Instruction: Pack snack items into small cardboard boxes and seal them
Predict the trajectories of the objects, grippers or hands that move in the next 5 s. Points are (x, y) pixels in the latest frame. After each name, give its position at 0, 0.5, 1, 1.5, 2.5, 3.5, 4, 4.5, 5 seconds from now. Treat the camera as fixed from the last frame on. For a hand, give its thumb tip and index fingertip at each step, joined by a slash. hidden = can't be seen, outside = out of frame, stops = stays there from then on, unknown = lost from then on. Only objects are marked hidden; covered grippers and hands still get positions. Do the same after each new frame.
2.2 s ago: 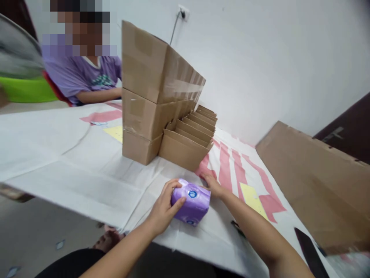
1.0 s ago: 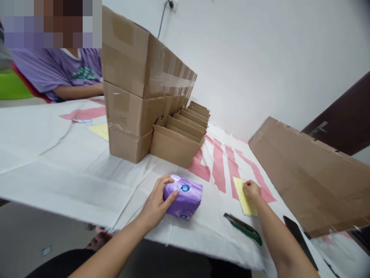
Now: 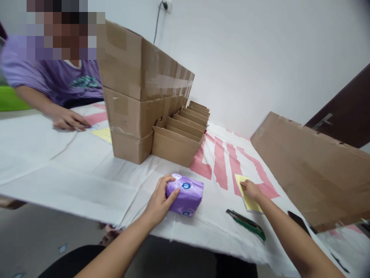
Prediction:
purple tissue pack: (185, 195) (185, 198) (183, 188) (173, 167) (187, 152) (173, 156) (171, 162) stops
left hand: (176, 188)/(175, 180) (176, 190)/(174, 181) (176, 186)/(167, 175) (166, 179)/(153, 164) (178, 155)/(173, 144) (168, 161)/(163, 143) (166, 163)/(165, 146) stops
right hand: (246, 191)/(240, 187) (230, 190)/(228, 185) (186, 203)/(188, 189) (181, 175)/(188, 164) unknown

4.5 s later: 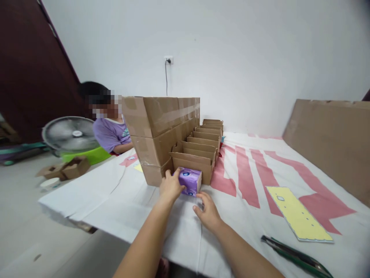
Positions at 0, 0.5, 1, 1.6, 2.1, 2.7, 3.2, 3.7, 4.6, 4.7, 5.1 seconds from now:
purple tissue pack: (189, 181) (191, 180) (191, 179) (192, 178) (192, 178) (192, 178) (191, 178) (191, 178) (183, 176) (183, 176) (175, 178)
left hand: (184, 186)/(180, 169) (185, 185)/(181, 167) (186, 183)/(182, 166) (188, 181)/(183, 166) (188, 181)/(182, 166) (188, 180)/(182, 166) (188, 181)/(182, 166) (187, 183)/(183, 166) (195, 179)/(199, 171) (194, 180)/(198, 171) (200, 173)/(202, 165)
right hand: (195, 207)/(195, 196) (196, 208)/(193, 202) stops

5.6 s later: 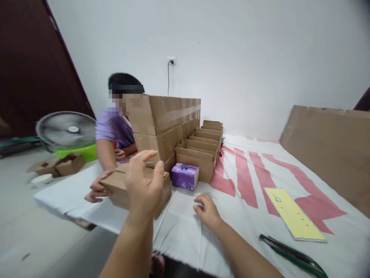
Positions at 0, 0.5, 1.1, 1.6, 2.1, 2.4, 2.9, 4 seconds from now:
small taped cardboard box: (136, 190) (139, 193) (155, 196) (165, 199) (169, 199) stops
small blue-edged label: (125, 141) (125, 141) (125, 141) (189, 206) (194, 205) (194, 204) (195, 204) (203, 198)
left hand: (161, 162)/(159, 154) (164, 176)/(160, 169) (158, 170)/(156, 168) (164, 174)/(155, 171) (169, 173)/(160, 173) (169, 173)/(160, 172) stops
right hand: (197, 207)/(194, 202) (194, 206)/(194, 201) (188, 211)/(194, 195) (190, 207)/(193, 200) (193, 205)/(196, 202) (193, 205)/(196, 205) (193, 206)/(196, 207) (205, 196)/(209, 194)

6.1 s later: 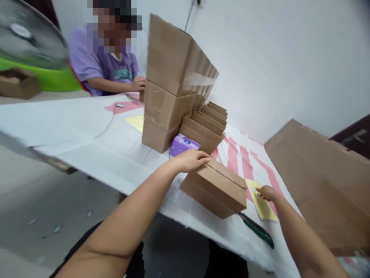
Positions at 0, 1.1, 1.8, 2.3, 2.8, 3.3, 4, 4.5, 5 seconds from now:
small taped cardboard box: (215, 187) (214, 195) (215, 195) (220, 198) (220, 198) (220, 198) (228, 192) (226, 197) (228, 193)
small blue-edged label: (257, 191) hidden hidden (263, 196) (263, 196) (263, 196) (263, 196) hidden hidden
small blue-edged label: hidden (197, 176) (209, 159) (228, 168) (226, 173) (228, 172) (230, 176) (231, 179) (261, 197)
left hand: (210, 159)/(210, 159) (198, 180)/(198, 172) (208, 158)/(207, 153) (225, 169)/(226, 164) (229, 170)/(225, 175) (231, 172)/(226, 174) (227, 176)/(225, 178) (228, 176)/(228, 179) (229, 183)/(228, 182)
right hand: (255, 187)/(261, 192) (208, 197)/(207, 166) (206, 201)/(207, 168) (229, 173)/(231, 172) (229, 174)/(230, 174) (228, 175)/(227, 172) (268, 218)/(262, 215) (234, 183)/(235, 176) (257, 194)/(260, 198)

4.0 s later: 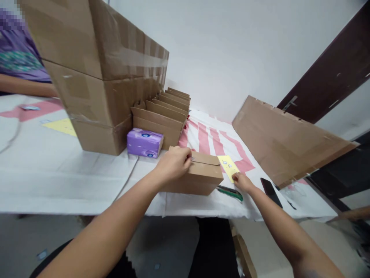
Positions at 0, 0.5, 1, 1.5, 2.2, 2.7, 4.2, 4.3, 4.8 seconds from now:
small taped cardboard box: (193, 172) (192, 177) (193, 173) (195, 171) (194, 173) (195, 172) (183, 181) (183, 180) (187, 179)
green utility knife: (230, 192) (230, 192) (230, 192) (230, 192) (230, 192) (230, 192) (188, 151) (191, 152) (203, 158)
small blue-edged label: (192, 157) (194, 159) (229, 167) hidden hidden hidden hidden hidden hidden
left hand: (189, 158)/(189, 160) (191, 157)/(192, 160) (193, 163)/(193, 163) (194, 162)/(192, 163) (194, 162)/(191, 163) (194, 163)/(192, 164) (173, 171)/(176, 152) (173, 171)/(176, 152) (177, 172)/(180, 152)
right hand: (237, 182)/(232, 180) (196, 162)/(197, 155) (226, 166)/(228, 168) (228, 171)/(230, 170) (228, 169)/(226, 163) (226, 169)/(224, 164) (186, 156)/(177, 151) (189, 157)/(180, 152) (203, 161)/(193, 157)

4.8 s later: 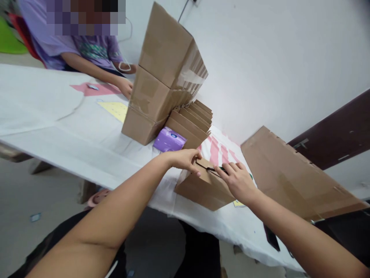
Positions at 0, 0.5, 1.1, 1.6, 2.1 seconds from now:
green utility knife: (227, 171) (240, 185) (240, 220) (240, 220) (236, 214)
right hand: (223, 174)/(215, 167) (244, 189)/(237, 179) (245, 182)/(242, 177) (220, 164)/(219, 167) (237, 221)/(234, 221)

